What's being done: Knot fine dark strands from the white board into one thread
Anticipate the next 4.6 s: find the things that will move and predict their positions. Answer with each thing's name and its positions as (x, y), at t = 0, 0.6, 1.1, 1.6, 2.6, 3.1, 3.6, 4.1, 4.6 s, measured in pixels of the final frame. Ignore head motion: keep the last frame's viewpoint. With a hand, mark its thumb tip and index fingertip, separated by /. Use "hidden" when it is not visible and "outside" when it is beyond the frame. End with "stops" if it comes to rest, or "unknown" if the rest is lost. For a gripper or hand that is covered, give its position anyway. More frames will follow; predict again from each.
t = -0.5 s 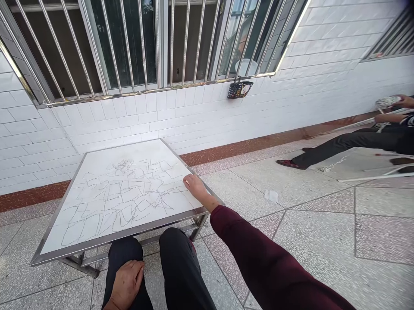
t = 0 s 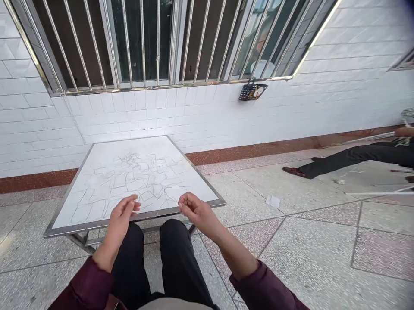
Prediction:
fine dark strand: (173, 201) (161, 221) (159, 229) (157, 235) (157, 225) (154, 227) (155, 227) (158, 226) (148, 227)
left hand: (135, 202)/(137, 198) (152, 224)/(154, 214) (151, 228)/(156, 217) (156, 234)/(161, 219) (150, 222)/(148, 204) (147, 227)/(147, 206) (143, 226)/(142, 212) (149, 233)/(145, 208) (134, 222)/(138, 203)
right hand: (180, 204)/(181, 208) (168, 223)/(163, 219) (165, 224)/(160, 225) (163, 232)/(157, 234) (167, 222)/(163, 226) (164, 226)/(160, 223) (165, 223)/(164, 227) (163, 223)/(162, 228) (163, 225)/(162, 231)

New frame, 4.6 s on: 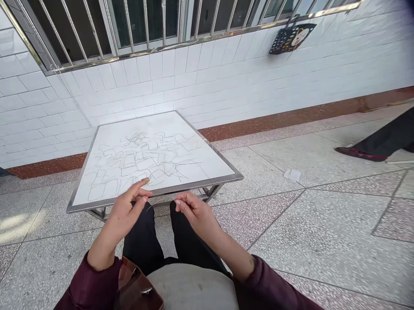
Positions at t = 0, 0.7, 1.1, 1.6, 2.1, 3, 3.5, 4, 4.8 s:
fine dark strand: (163, 202) (166, 205) (160, 210) (154, 214) (157, 221) (160, 214) (161, 220) (165, 207) (178, 218)
left hand: (148, 198)/(151, 180) (163, 199)/(159, 187) (150, 196)/(147, 187) (146, 201)/(145, 191) (149, 207)/(153, 197) (149, 197)/(147, 190) (156, 205)/(155, 196) (148, 195)/(147, 186) (175, 223)/(182, 221)
right hand: (178, 200)/(176, 206) (172, 209)/(169, 209) (169, 218)/(168, 218) (166, 227)/(163, 226) (168, 234)/(165, 238) (175, 216)/(171, 210) (170, 220)/(168, 227) (174, 213)/(173, 215) (172, 214)/(172, 215)

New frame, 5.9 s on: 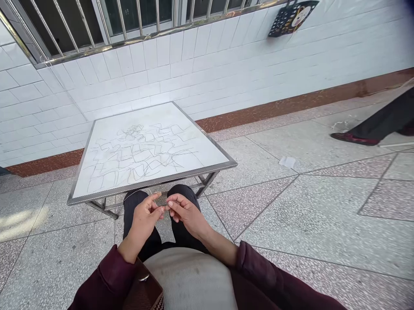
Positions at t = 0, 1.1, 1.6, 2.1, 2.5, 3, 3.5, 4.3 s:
left hand: (166, 207)/(162, 194) (167, 210)/(161, 195) (167, 211)/(163, 197) (163, 213)/(163, 197) (175, 221)/(180, 217) (159, 205)/(165, 199) (157, 210)/(154, 196) (153, 217)/(152, 203)
right hand: (169, 202)/(167, 202) (180, 196)/(180, 200) (174, 204)/(173, 203) (187, 192)/(186, 191) (167, 201)/(164, 201) (169, 203)/(165, 206) (173, 207)/(168, 210) (177, 210)/(177, 213)

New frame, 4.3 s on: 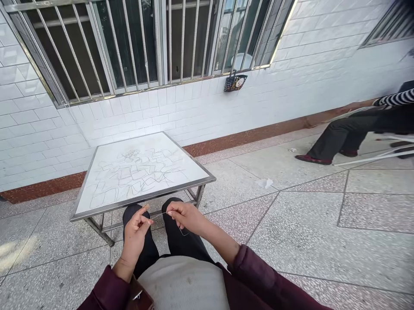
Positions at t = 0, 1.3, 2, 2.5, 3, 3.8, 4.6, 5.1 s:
fine dark strand: (159, 214) (178, 164) hidden hidden hidden hidden hidden hidden
fine dark strand: hidden hidden (170, 171) (176, 162) (167, 177) (159, 197) (165, 185) (165, 194)
left hand: (151, 219)/(150, 209) (147, 225)/(151, 222) (151, 221)/(155, 218) (153, 220)/(157, 220) (146, 178)/(146, 173) (156, 197)/(155, 189) (145, 195)/(143, 191) (164, 192)/(163, 188)
right hand: (169, 213)/(169, 216) (181, 163)/(181, 165) (172, 170)/(171, 173) (177, 161)/(175, 162) (170, 174)/(172, 179) (161, 190)/(161, 197) (172, 182)/(172, 187) (168, 191)/(168, 195)

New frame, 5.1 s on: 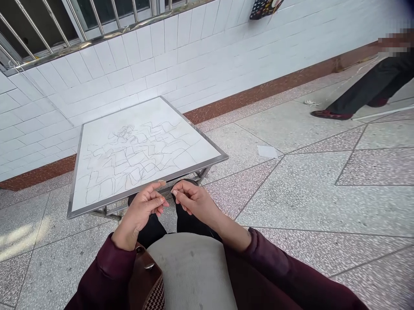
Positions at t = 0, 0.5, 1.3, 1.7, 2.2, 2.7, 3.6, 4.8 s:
fine dark strand: (169, 195) (167, 200) (168, 194) (167, 194) (164, 198) (162, 198) (155, 203) (153, 201)
left hand: (168, 196)/(166, 184) (170, 198)/(168, 185) (170, 193)/(164, 177) (167, 192)/(158, 174) (163, 193)/(157, 179) (160, 193)/(155, 181) (147, 191)/(144, 182) (146, 192)/(141, 181)
right hand: (173, 191)/(173, 195) (172, 198)/(169, 203) (172, 194)/(169, 194) (169, 195)/(169, 194) (169, 199)/(164, 200) (167, 201)/(163, 199) (165, 208)/(162, 210) (165, 206)/(156, 204)

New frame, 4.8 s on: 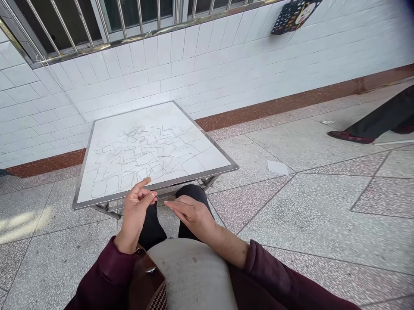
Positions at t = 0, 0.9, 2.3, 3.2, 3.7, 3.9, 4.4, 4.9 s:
fine dark strand: (161, 200) (161, 202) (167, 201) (164, 205) (165, 208) (167, 207) (169, 201) (172, 201)
left hand: (156, 190)/(150, 180) (157, 194)/(151, 184) (157, 199)/(158, 191) (161, 196)/(162, 192) (168, 205)/(169, 203) (168, 204)/(169, 202) (166, 203)/(165, 196) (173, 207)/(168, 192)
right hand: (173, 206)/(164, 204) (167, 207)/(166, 212) (176, 204)/(173, 207) (169, 208)/(164, 208) (170, 214)/(163, 221) (171, 214)/(166, 217) (173, 204)/(175, 194) (175, 199)/(178, 195)

